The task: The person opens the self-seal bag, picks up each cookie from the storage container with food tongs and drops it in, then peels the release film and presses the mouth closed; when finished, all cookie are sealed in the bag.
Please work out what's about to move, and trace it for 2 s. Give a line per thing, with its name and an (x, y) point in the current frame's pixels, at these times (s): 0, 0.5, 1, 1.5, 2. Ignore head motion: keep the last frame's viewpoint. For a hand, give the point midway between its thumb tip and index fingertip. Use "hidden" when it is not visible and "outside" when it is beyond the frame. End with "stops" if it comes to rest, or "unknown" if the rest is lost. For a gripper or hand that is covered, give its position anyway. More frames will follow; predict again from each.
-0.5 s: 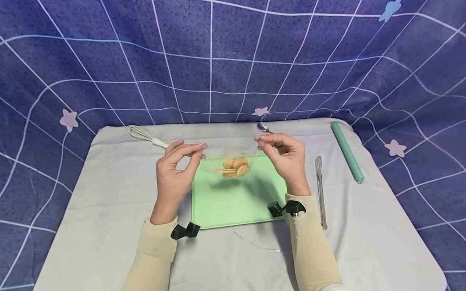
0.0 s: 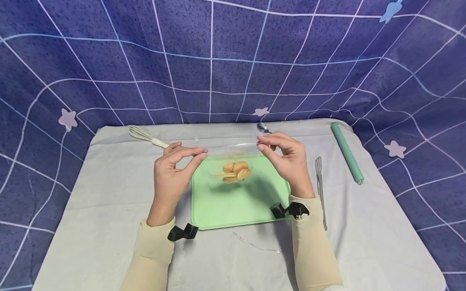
clear self-seal bag of cookies: (232, 165) (227, 165) (228, 166) (226, 167) (183, 190)
left hand: (199, 152) (196, 148) (198, 151) (193, 152) (147, 184)
right hand: (255, 143) (250, 145) (253, 147) (249, 148) (210, 173)

